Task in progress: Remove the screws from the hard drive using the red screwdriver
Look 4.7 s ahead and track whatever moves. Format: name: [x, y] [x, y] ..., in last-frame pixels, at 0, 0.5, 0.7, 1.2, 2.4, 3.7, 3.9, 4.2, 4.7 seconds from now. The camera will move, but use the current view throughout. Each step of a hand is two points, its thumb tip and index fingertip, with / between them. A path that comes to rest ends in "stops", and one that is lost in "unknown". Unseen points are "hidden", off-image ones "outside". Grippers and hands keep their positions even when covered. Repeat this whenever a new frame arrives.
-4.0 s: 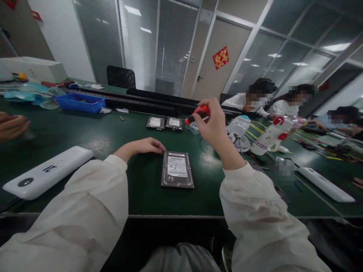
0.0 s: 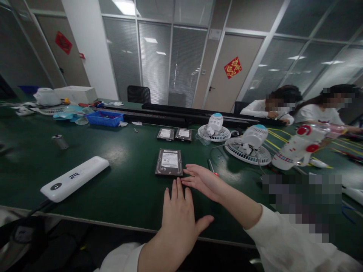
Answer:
hard drive with white label: [170, 162] [154, 150] [149, 146] [144, 142] [148, 132] stops
hard drive with white label: [184, 134] [184, 134] [184, 134] [184, 134] [184, 134] [183, 139] [183, 144] [182, 156] [180, 185]
left hand: [208, 213]/[185, 187] [176, 182]/[159, 170] [168, 175]/[152, 167] [162, 167]/[146, 160] [163, 146]/[148, 142] [173, 153]/[163, 143] [173, 159]/[162, 147] [171, 182]/[165, 159] [169, 214]/[169, 183]
right hand: [185, 169]/[185, 166] [164, 154]/[161, 152] [158, 148]/[155, 148] [149, 140]/[148, 144] [186, 135]/[187, 136] [181, 146]/[181, 143] [180, 153]/[180, 149] [185, 166]/[179, 159] [193, 206]/[178, 189]

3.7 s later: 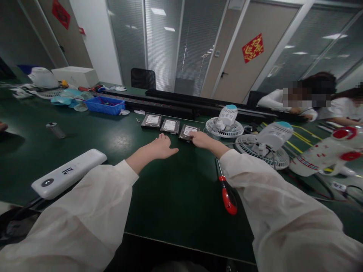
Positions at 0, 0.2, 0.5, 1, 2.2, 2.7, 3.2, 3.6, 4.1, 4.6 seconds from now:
red and black screwdriver: [223, 187] [223, 187] [223, 187] [223, 187] [223, 185] [262, 171] [269, 132] [213, 141] [204, 142] [197, 150]
hard drive with white label: [189, 133] [189, 140] [187, 155] [184, 189] [185, 196] stops
left hand: [177, 149]/[167, 137] [177, 157]/[165, 142] [174, 183]/[168, 156] [169, 219]/[171, 184] [156, 262]/[147, 267] unknown
right hand: [186, 141]/[187, 137] [184, 149]/[185, 144] [189, 166]/[183, 157] [197, 217]/[180, 193] [217, 191]/[227, 187] [267, 165]/[284, 163] [288, 109]/[327, 79] [210, 129]/[233, 123] [202, 133]/[226, 119] [194, 140]/[218, 129]

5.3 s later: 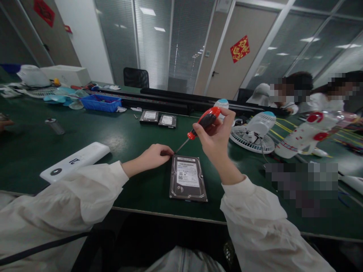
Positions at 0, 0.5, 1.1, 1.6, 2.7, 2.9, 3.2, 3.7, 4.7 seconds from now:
red and black screwdriver: [195, 131] [190, 128] [182, 123] [184, 125] stops
right hand: [192, 126]/[214, 113] [189, 122]/[205, 105] [179, 110]/[182, 99] [179, 106]/[185, 104] [180, 108]/[183, 106] [181, 108]/[184, 105] [182, 108]/[185, 105] [182, 108]/[187, 107] [183, 107]/[188, 107]

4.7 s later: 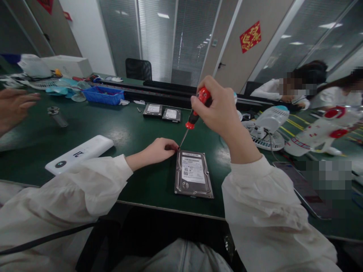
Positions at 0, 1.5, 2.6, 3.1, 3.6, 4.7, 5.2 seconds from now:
right hand: [191, 98]/[196, 98] [188, 99]/[192, 95] [193, 96]/[189, 94] [191, 98]/[189, 92] [192, 100]/[191, 95] stops

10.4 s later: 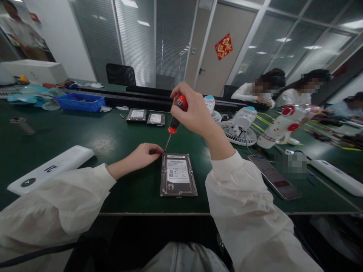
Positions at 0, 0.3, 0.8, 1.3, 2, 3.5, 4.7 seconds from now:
right hand: [173, 107]/[172, 101] [171, 107]/[174, 102] [172, 109]/[173, 101] [172, 109]/[170, 102] [167, 110]/[169, 103] [169, 110]/[169, 102] [174, 110]/[164, 102]

